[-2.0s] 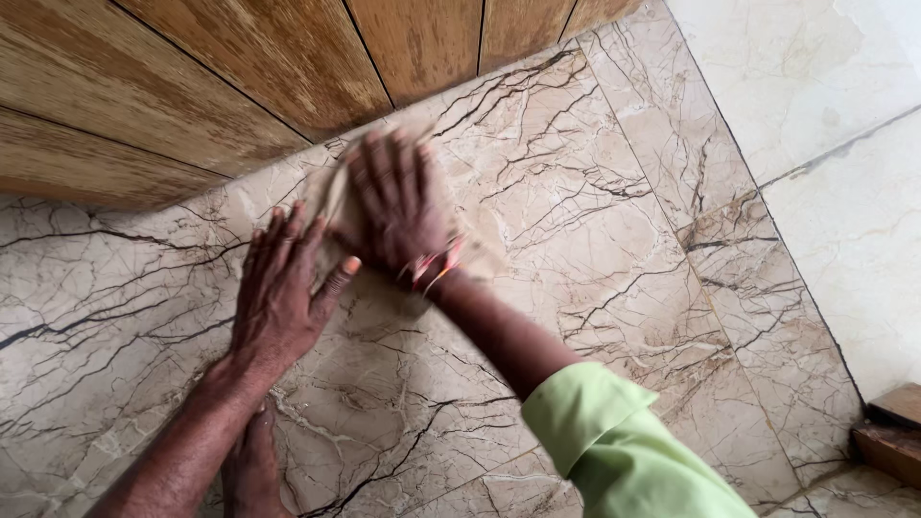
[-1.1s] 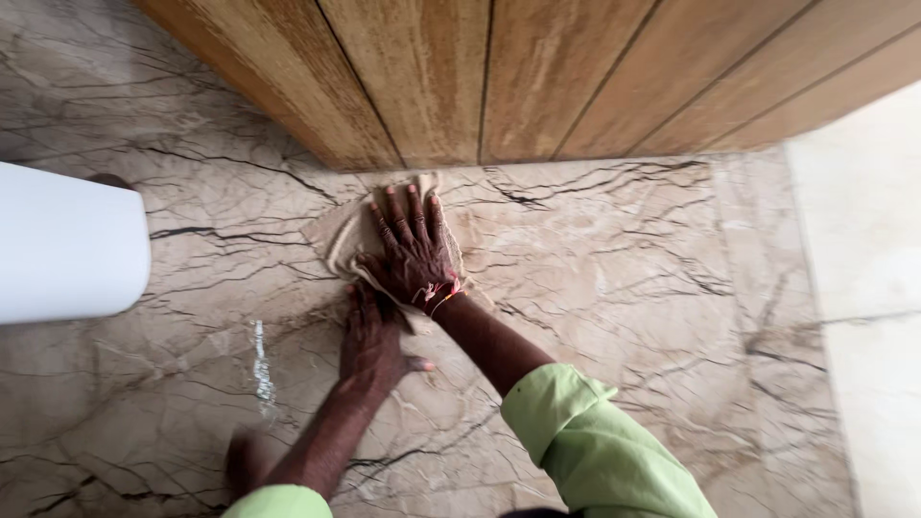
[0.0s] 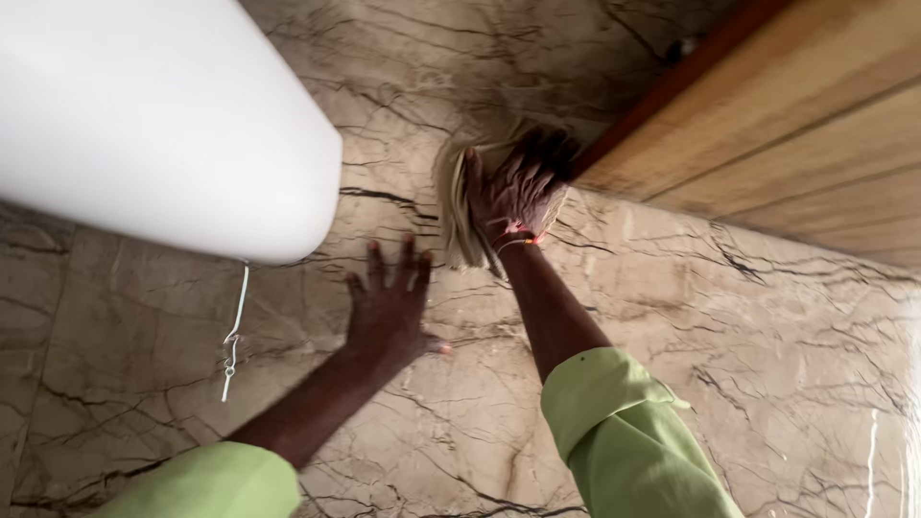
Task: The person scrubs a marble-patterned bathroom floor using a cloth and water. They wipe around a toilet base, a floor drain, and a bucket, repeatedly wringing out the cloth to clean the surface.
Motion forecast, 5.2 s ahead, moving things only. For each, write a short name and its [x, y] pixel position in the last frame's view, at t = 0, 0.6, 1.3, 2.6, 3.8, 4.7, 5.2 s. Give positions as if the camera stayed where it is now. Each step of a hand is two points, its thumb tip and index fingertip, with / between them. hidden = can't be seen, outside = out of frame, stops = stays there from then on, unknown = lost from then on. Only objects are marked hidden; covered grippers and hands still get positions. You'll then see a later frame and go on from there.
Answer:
beige cleaning cloth: [492, 190] [459, 236] [550, 416] outside outside outside outside
left hand: [451, 355]/[425, 253] [466, 312]/[423, 246] [452, 319]/[428, 261] [551, 395]/[527, 331] outside outside outside
right hand: [468, 159]/[529, 127] [448, 254]/[445, 204] [522, 383]/[588, 339] outside outside outside outside

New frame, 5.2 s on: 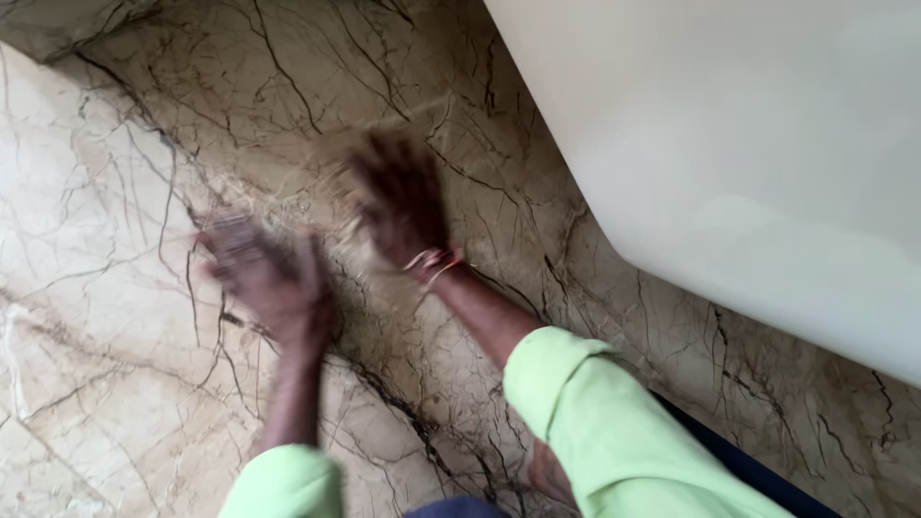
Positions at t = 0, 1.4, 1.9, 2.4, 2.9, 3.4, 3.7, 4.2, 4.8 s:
beige cleaning cloth: [377, 190] [590, 277] [633, 292] [639, 364] [743, 248] [590, 50] [650, 13] [656, 68] [702, 200]
left hand: [304, 229]/[222, 213] [362, 210]/[274, 185] [529, 241]/[495, 209] [633, 236]/[600, 186] [646, 210]/[605, 177] [647, 224]/[614, 185] [652, 223]/[620, 182] [658, 214]/[627, 173] [664, 210]/[633, 168]
right hand: [348, 198]/[352, 150] [587, 246]/[612, 222] [641, 226]/[656, 195] [601, 395]/[622, 360] [691, 277]/[717, 249] [566, 70]/[583, 28] [633, 15]/outside [639, 66]/[658, 36] [681, 231]/[693, 187]

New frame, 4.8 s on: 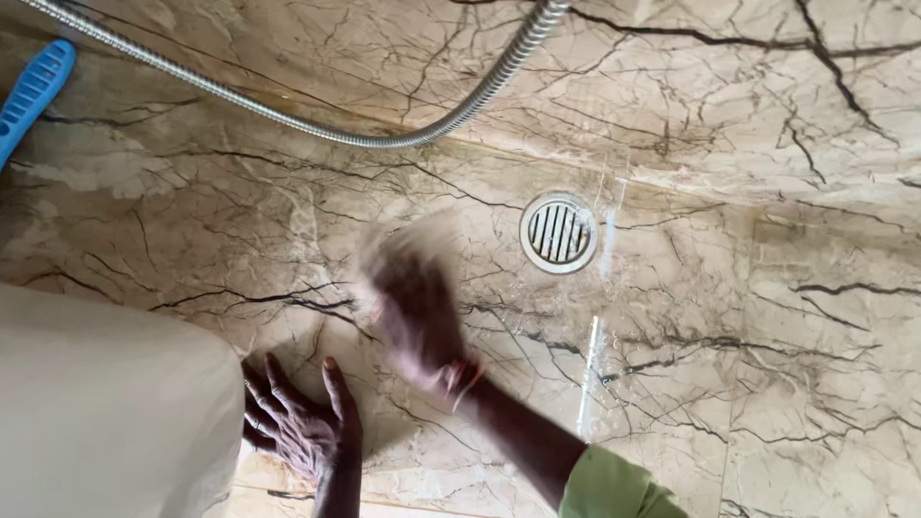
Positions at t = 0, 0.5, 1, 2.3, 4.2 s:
beige cleaning cloth: [403, 262] [456, 267] [516, 278] outside outside
left hand: [329, 360]/[262, 352] [330, 366]/[264, 358] [324, 372]/[260, 364] outside outside
right hand: [407, 316]/[379, 262] [456, 308]/[427, 273] [510, 326]/[487, 292] outside outside

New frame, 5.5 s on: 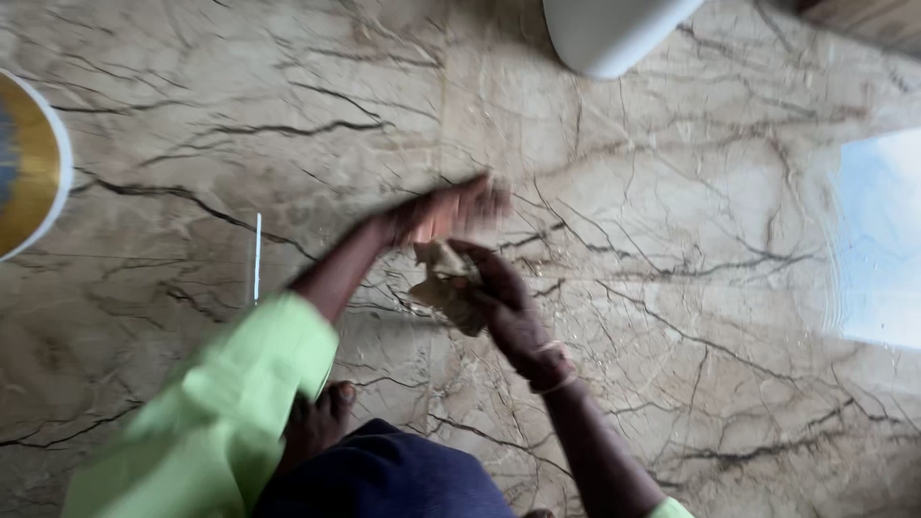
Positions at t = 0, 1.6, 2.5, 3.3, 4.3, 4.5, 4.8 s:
beige cleaning cloth: [449, 288] outside [112, 347] [92, 290] [517, 315] [594, 335] [796, 314]
left hand: [482, 173]/[504, 187] outside [58, 339]/[134, 316] [45, 281]/[89, 253] [472, 299]/[487, 268] [500, 259]/[561, 243] [679, 259]/[736, 264]
right hand: [458, 286]/[452, 244] [272, 341]/[280, 309] [83, 342]/[62, 289] [122, 278]/[164, 216] [528, 280]/[543, 297] [641, 357]/[648, 318] [829, 380]/[837, 343]

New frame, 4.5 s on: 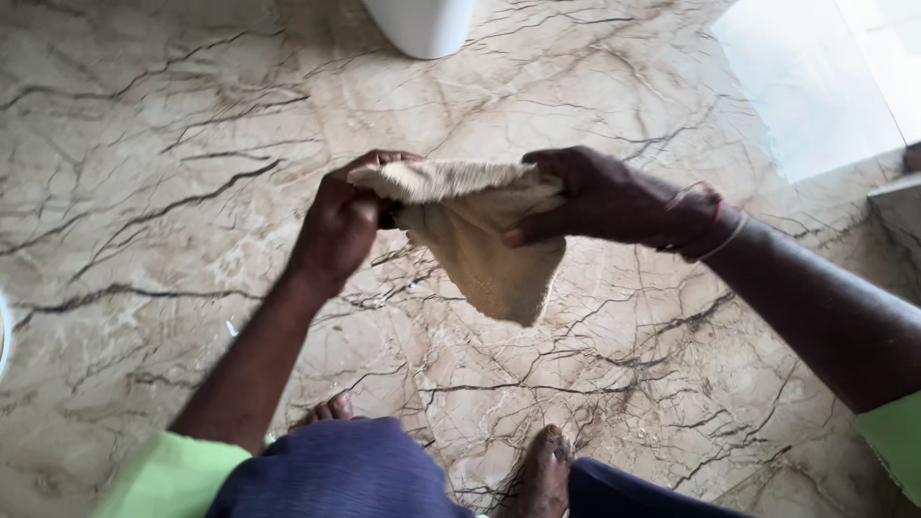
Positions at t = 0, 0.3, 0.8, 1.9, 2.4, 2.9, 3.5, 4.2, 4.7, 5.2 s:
beige cleaning cloth: [478, 227] [612, 144] [595, 279] outside outside [435, 101] outside [166, 104] [283, 117] [324, 253]
left hand: [379, 200]/[421, 168] [510, 141]/[553, 126] [489, 208]/[502, 199] [405, 114]/[384, 75] [405, 113]/[383, 74] [399, 110]/[369, 71] [391, 107]/[367, 85] [399, 136]/[390, 121] [419, 234]/[417, 221] [289, 214]/[281, 202]
right hand: [514, 224]/[515, 198] [661, 183]/[657, 154] [595, 265]/[622, 237] outside [464, 2]/outside [402, 126]/[415, 81] outside [159, 150]/[121, 87] [267, 175]/[244, 106] [315, 286]/[294, 228]

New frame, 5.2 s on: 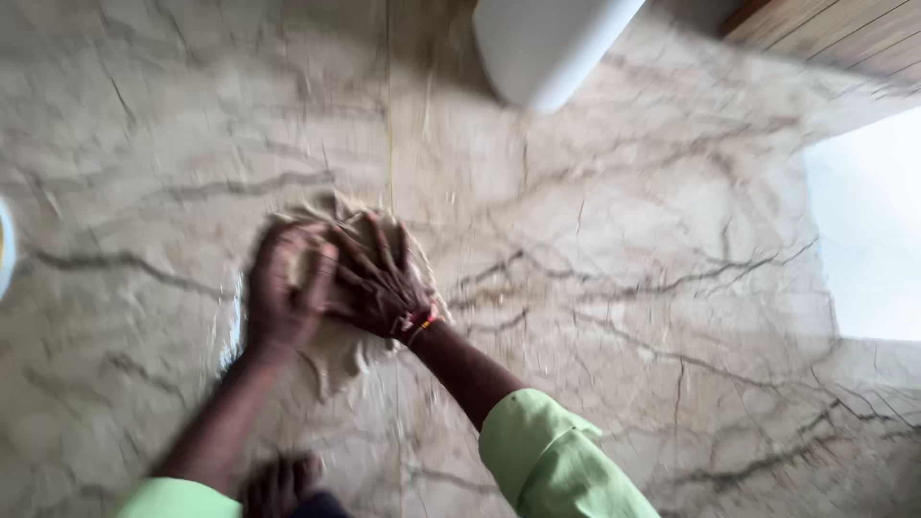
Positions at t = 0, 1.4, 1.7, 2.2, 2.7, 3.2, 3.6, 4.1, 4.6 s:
beige cleaning cloth: [353, 288] outside outside [618, 508] outside outside outside outside outside
left hand: [329, 255]/[325, 236] [607, 359]/[607, 314] outside/[689, 470] outside/[688, 470] outside/[734, 516] outside outside stops
right hand: [332, 321]/[330, 253] [581, 485]/[637, 494] outside [580, 455]/[637, 467] outside outside outside outside outside

